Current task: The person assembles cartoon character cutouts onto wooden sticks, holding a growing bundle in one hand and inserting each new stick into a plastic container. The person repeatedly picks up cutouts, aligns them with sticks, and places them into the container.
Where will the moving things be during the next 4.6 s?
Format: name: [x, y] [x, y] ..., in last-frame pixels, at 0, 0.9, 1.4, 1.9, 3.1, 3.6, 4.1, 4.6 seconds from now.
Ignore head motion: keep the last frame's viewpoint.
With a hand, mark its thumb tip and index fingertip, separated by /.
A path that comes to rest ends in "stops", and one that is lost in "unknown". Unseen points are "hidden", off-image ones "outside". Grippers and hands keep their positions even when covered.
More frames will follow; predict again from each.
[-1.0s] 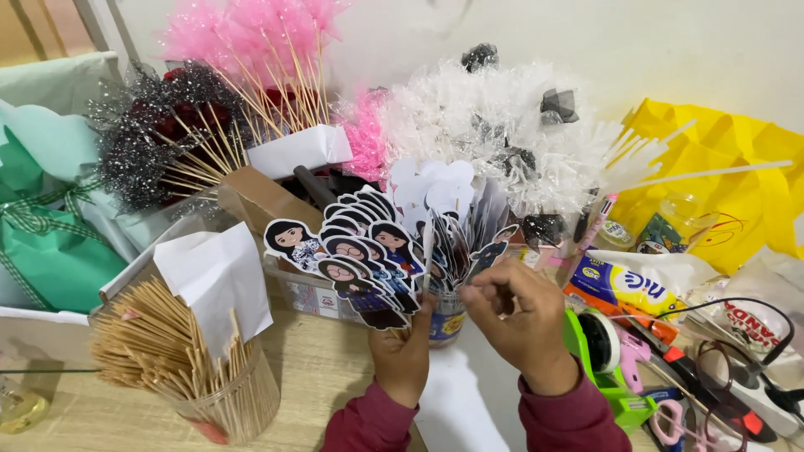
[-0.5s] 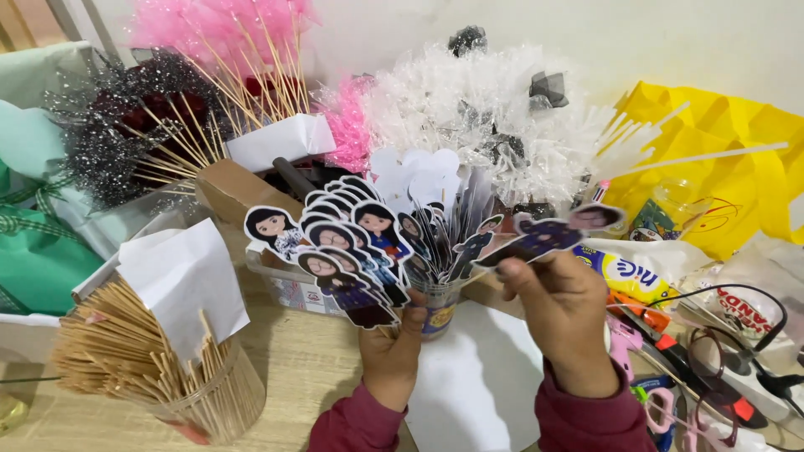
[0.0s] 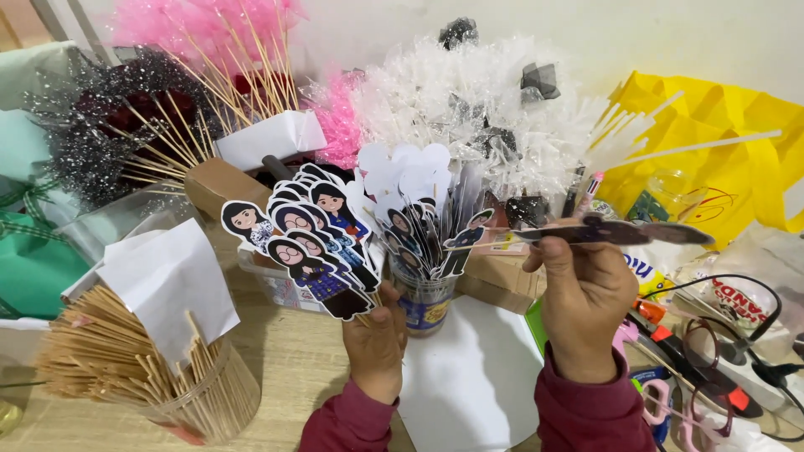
bundle of cartoon cutouts on sticks: [314, 239] [327, 231] [359, 236] [349, 238] [321, 242] stops
hijab girl cutout in purple plaid on a stick: [613, 232] [327, 275] [347, 285] [394, 264] [377, 257] stops
dark hijab girl cutout on a stick: hidden hidden hidden hidden [465, 236] [476, 233] [485, 236] [525, 254]
left hand: [377, 315]/[390, 290] [365, 310]/[398, 297] [388, 318]/[405, 308] [404, 319]/[396, 300] [388, 306]/[371, 276] [387, 307]/[381, 285] [387, 308]/[378, 282] [388, 307]/[382, 287]
right hand: [543, 239]/[542, 241] [442, 265]/[450, 258] [389, 316]/[427, 309] [398, 304]/[424, 288] [463, 259]/[470, 267] [467, 257]/[476, 271] [477, 263]/[493, 277] [497, 269]/[511, 271]

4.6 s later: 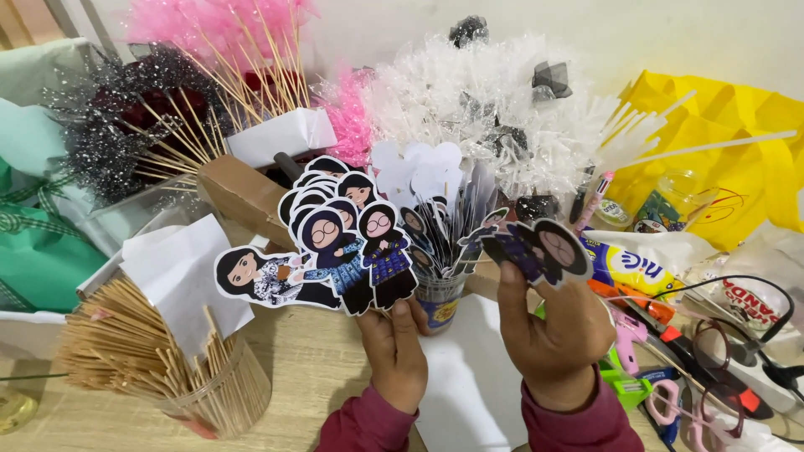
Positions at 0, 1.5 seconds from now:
dark hijab girl cutout on a stick: [538, 252] [464, 222]
right hand: [509, 267]/[524, 269] [460, 254]/[482, 284]

